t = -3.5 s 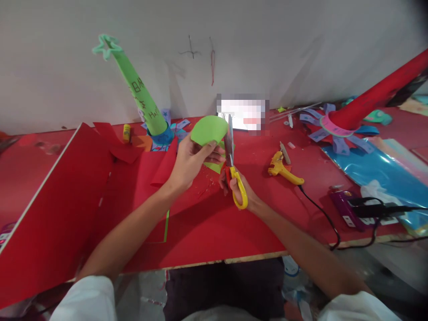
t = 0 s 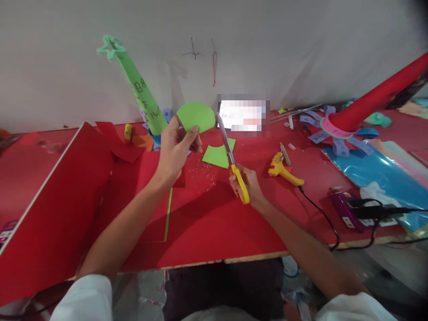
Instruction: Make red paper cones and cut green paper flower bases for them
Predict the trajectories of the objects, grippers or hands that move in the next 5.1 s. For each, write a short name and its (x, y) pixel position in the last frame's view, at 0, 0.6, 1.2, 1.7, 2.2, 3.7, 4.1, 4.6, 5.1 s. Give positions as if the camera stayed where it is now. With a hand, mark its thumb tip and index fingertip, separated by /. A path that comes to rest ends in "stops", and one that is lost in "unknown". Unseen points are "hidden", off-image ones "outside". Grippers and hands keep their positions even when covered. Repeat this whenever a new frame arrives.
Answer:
yellow and red scissors: hidden (226, 163) (231, 176) stops
green paper flower base: (197, 117) (202, 121) (229, 155) (235, 151) (229, 153) (223, 161) (229, 159) (230, 169) (227, 158)
left hand: (205, 125)/(197, 126) (210, 130)/(203, 126) (222, 162)/(226, 141) (231, 165)/(225, 147) (227, 159)/(225, 160) (223, 155)/(217, 132) (225, 157)/(220, 138) (232, 162)/(232, 157) (228, 156)/(224, 150)

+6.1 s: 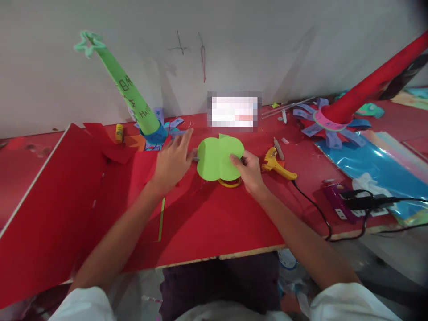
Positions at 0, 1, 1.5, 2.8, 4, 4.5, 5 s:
yellow and red scissors: (227, 182) (227, 182) (227, 182) (227, 182) (227, 182) (215, 164) (215, 164)
green paper flower base: (220, 158) (208, 195) stops
small red paper cone: (154, 172) (191, 172) (198, 178) (202, 179) (177, 168) (144, 151) (154, 156)
left hand: (195, 149)/(192, 134) (202, 188)/(199, 167) (209, 195)/(207, 170) (208, 196)/(210, 175) (196, 181)/(194, 167) (153, 161)/(134, 143) (159, 163)/(163, 155)
right hand: (228, 155)/(232, 161) (216, 175)/(209, 174) (216, 170)/(209, 168) (206, 192)/(199, 173) (204, 189)/(198, 174) (224, 167)/(221, 159) (226, 170)/(220, 164)

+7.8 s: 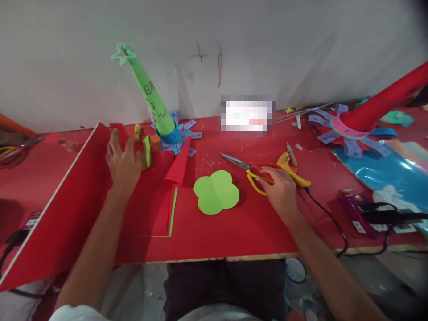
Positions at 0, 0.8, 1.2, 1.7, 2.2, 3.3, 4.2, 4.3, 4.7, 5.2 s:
green paper flower base: (217, 193) (219, 195) (220, 192) (223, 188) (221, 183) (221, 185) (220, 194) (220, 194) (220, 187) (216, 183)
green paper offcut: (146, 152) (137, 160) stops
small red paper cone: (179, 164) (179, 164) (179, 164) (179, 164) (179, 164) (181, 156) (235, 176) (238, 175) (249, 163) (233, 168)
left hand: (139, 149)/(138, 139) (216, 185)/(219, 176) (213, 181)/(216, 172) (209, 177)/(212, 170) (204, 175)/(209, 168) (194, 166)/(199, 157) (220, 190)/(225, 168) (218, 189)/(225, 169) (205, 178)/(200, 160) (201, 174)/(206, 167)
right hand: (257, 175)/(258, 173) (245, 175)/(242, 171) (225, 178)/(221, 172) (230, 174)/(228, 166) (230, 173)/(225, 168) (230, 173)/(225, 169) (220, 190)/(215, 169) (223, 186)/(218, 169) (253, 166)/(243, 154) (223, 181)/(224, 169)

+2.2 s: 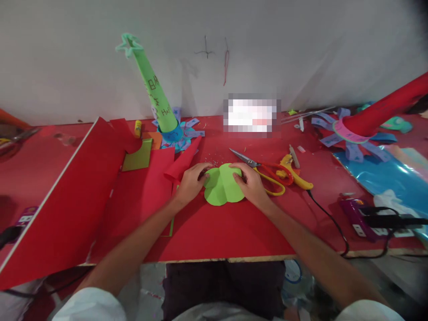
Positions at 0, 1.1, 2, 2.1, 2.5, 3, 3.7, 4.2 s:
green paper flower base: (224, 184) (223, 186) (225, 194) (225, 194) (222, 187) (218, 183) (223, 188) (223, 188)
small red paper cone: (183, 162) (187, 154) (246, 177) (249, 176) (263, 165) (243, 169) (241, 158) (230, 163)
left hand: (206, 175)/(212, 168) (196, 165)/(202, 156) (224, 191)/(230, 168) (222, 189)/(230, 169) (207, 177)/(203, 159) (203, 173)/(208, 167) (254, 166)/(251, 144) (249, 169)/(237, 154)
right hand: (234, 174)/(228, 168) (233, 174)/(228, 169) (225, 191)/(220, 169) (228, 187)/(223, 169) (260, 167)/(249, 154) (227, 182)/(228, 169) (216, 190)/(217, 168) (220, 186)/(220, 171)

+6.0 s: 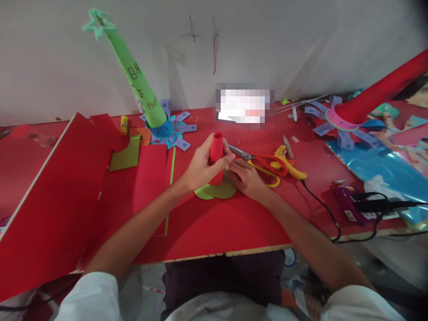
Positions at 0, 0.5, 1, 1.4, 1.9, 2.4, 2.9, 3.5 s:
small whitish pen: (288, 146) (288, 146) (289, 143) (290, 132) (232, 144) (238, 144) (230, 161) (250, 147)
left hand: (235, 159)/(225, 155) (235, 159)/(223, 156) (234, 158)/(223, 157) (233, 157)/(223, 156) (234, 158)/(223, 156) (233, 156)/(221, 155) (224, 150)/(227, 124) (222, 150)/(234, 138)
right hand: (228, 171)/(221, 172) (292, 146)/(295, 147) (289, 152)/(290, 148) (286, 144)/(278, 138) (224, 152)/(228, 151) (225, 162)/(225, 153) (213, 175)/(219, 158) (233, 159)/(234, 149)

